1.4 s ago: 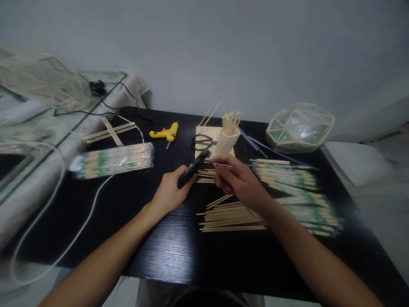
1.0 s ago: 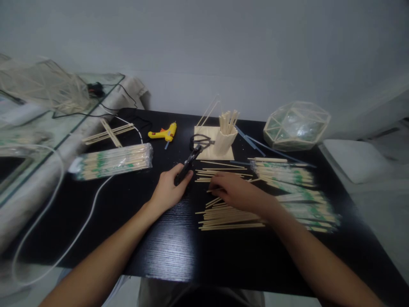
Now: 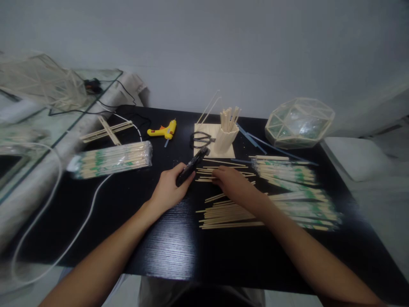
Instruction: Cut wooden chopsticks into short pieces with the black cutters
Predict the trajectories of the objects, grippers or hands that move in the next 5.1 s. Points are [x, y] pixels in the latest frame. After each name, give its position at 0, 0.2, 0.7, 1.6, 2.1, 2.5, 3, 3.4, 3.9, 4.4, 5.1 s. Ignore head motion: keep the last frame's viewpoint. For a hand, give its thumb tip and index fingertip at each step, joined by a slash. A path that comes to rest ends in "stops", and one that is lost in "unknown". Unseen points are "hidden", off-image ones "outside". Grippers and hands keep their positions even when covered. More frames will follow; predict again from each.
black cutters: [192, 166] [192, 166] [192, 166] [206, 189] [208, 194] [199, 181] [156, 150] [170, 159] [173, 162] [171, 159] [179, 161]
trimmed wooden chopstick: [223, 169] [223, 169] [229, 171] [223, 188] [230, 169] [226, 171] [211, 166] [215, 194] [214, 190] [217, 178] [216, 183]
wooden chopstick: [238, 186] [238, 186] [240, 182] [222, 193] [233, 169] [234, 168] [218, 165] [219, 198] [216, 193] [220, 180] [219, 185]
wooden chopstick: [233, 226] [233, 226] [233, 226] [233, 226] [233, 226] [233, 226] [233, 226] [236, 233] [238, 245] stops
left hand: [194, 173]/[187, 181] [194, 173]/[187, 181] [194, 173]/[189, 179] [211, 198]/[210, 195] [211, 201]/[207, 203] [207, 189]/[205, 196] [185, 165]/[181, 168] [195, 174]/[190, 179] [199, 175]/[197, 178] [193, 171]/[193, 172] [197, 174]/[194, 181]
right hand: [213, 179]/[214, 183] [214, 179]/[214, 182] [218, 171]/[214, 176] [243, 141]/[230, 169] [235, 144]/[230, 166] [244, 138]/[234, 136] [230, 157]/[223, 165] [209, 183]/[209, 199] [206, 183]/[202, 190] [206, 183]/[215, 186] [204, 186]/[208, 192]

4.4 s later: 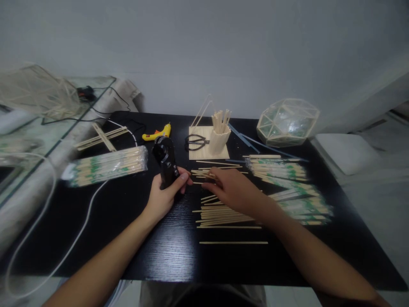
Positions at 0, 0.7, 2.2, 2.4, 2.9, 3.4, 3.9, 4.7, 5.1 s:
black cutters: [166, 163] [174, 164] [187, 178] [164, 158] [153, 154] [171, 165] [165, 163] [171, 155] [168, 156]
trimmed wooden chopstick: [211, 179] [210, 184] [212, 186] [205, 172] [205, 157] [216, 159] [199, 177] [197, 178] [197, 179]
wooden chopstick: [214, 181] [213, 186] [216, 188] [210, 172] [210, 155] [221, 155] [200, 176] [197, 176] [197, 177]
left hand: [188, 173]/[188, 174] [192, 176]/[190, 183] [196, 183]/[195, 185] [182, 168]/[181, 172] [179, 163]/[177, 167] [193, 173]/[191, 178] [187, 171]/[186, 167] [195, 170]/[193, 167] [194, 171]/[191, 167]
right hand: [202, 184]/[210, 187] [199, 187]/[204, 193] [202, 187]/[203, 195] [214, 174]/[214, 177] [225, 149]/[222, 151] [220, 150]/[213, 155] [197, 180]/[192, 182] [194, 184]/[195, 192] [193, 185]/[197, 193]

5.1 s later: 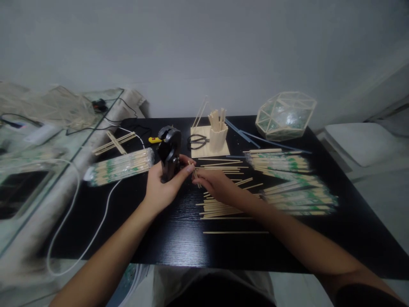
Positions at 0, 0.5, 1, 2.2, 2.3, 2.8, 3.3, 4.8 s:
black cutters: [169, 153] [171, 153] [171, 152] [176, 150] [175, 150] [166, 158] [178, 170] [174, 162]
trimmed wooden chopstick: [197, 174] [196, 173] [196, 173] [199, 174] [199, 174] [197, 176] [200, 177] [218, 172]
left hand: [193, 165]/[190, 163] [195, 167]/[191, 162] [197, 168]/[193, 163] [201, 168]/[195, 166] [201, 168]/[196, 166] [164, 171]/[161, 161] [162, 183]/[160, 169] [159, 176]/[158, 165]
right hand: [195, 180]/[199, 187] [196, 180]/[197, 187] [196, 181]/[197, 188] [196, 177]/[190, 179] [196, 176]/[191, 180] [194, 177]/[195, 184] [194, 178]/[193, 182] [205, 169]/[201, 172]

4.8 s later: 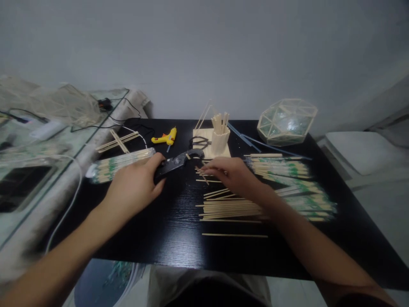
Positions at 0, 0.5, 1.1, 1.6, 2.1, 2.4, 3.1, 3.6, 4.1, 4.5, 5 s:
black cutters: [176, 163] [177, 167] [185, 170] [188, 172] [190, 175] [189, 175] [189, 180] [189, 178] [191, 177] [195, 182] [195, 182]
wooden chopstick: [198, 170] [212, 178] [215, 185] [214, 184] [216, 184] [216, 183] [217, 186] [217, 188] [221, 192] [226, 211] [226, 211]
left hand: [161, 176]/[161, 165] [184, 171]/[182, 172] [184, 175]/[183, 181] [189, 179]/[185, 181] [190, 182]/[188, 182] [189, 183]/[188, 182] [189, 186]/[187, 184] [189, 185]/[184, 188] [192, 183]/[185, 190] [194, 188]/[189, 198] [194, 186]/[189, 199]
right hand: [206, 170]/[203, 173] [219, 177]/[218, 179] [214, 179]/[212, 181] [201, 174]/[198, 174] [201, 173]/[203, 185] [200, 175]/[206, 189] [199, 179]/[200, 189] [200, 176]/[200, 186] [199, 178]/[200, 168] [202, 190]/[194, 175] [202, 187]/[195, 172]

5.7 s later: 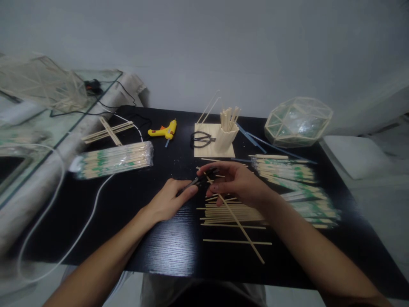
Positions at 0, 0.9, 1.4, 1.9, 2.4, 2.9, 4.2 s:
black cutters: [197, 182] [196, 181] [195, 176] [192, 172] [189, 167] [179, 161] [179, 159]
wooden chopstick: [235, 218] [239, 216] [241, 207] [293, 162] [297, 168] [222, 178] [226, 177]
left hand: [197, 187]/[187, 201] [196, 185]/[183, 200] [197, 182]/[188, 195] [193, 176]/[183, 192] [190, 173]/[179, 189] [190, 171]/[181, 185] [194, 174]/[191, 181]
right hand: [210, 191]/[201, 172] [211, 188]/[202, 169] [215, 182]/[207, 157] [286, 136]/[294, 124] [291, 138]/[304, 131] [199, 178]/[199, 173] [208, 178]/[204, 178]

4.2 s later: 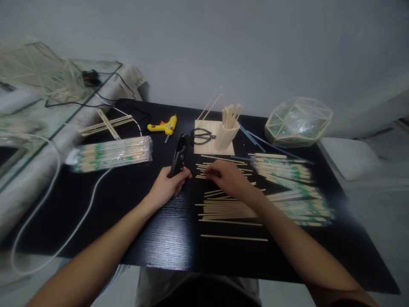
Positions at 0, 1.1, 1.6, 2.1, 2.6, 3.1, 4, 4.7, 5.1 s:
black cutters: [179, 155] [181, 156] [181, 156] [180, 155] [175, 153] [175, 153] [171, 152] [173, 154] [180, 158]
wooden chopstick: [234, 238] [234, 238] [233, 228] [228, 220] stops
wooden chopstick: [229, 189] [229, 189] [229, 189] [229, 189] [230, 189] [230, 189] [232, 172] [231, 174] [226, 172]
left hand: [193, 170]/[190, 177] [194, 171]/[189, 177] [194, 171]/[189, 177] [194, 171]/[189, 177] [189, 167]/[184, 170] [189, 168]/[184, 169] [186, 167]/[183, 169] stops
right hand: [207, 175]/[203, 175] [216, 236]/[211, 224] [210, 218]/[209, 225] [207, 214]/[204, 217] [223, 184]/[218, 190] [221, 185]/[219, 191] [224, 162]/[218, 161] [217, 162]/[220, 161] [210, 166]/[207, 163]

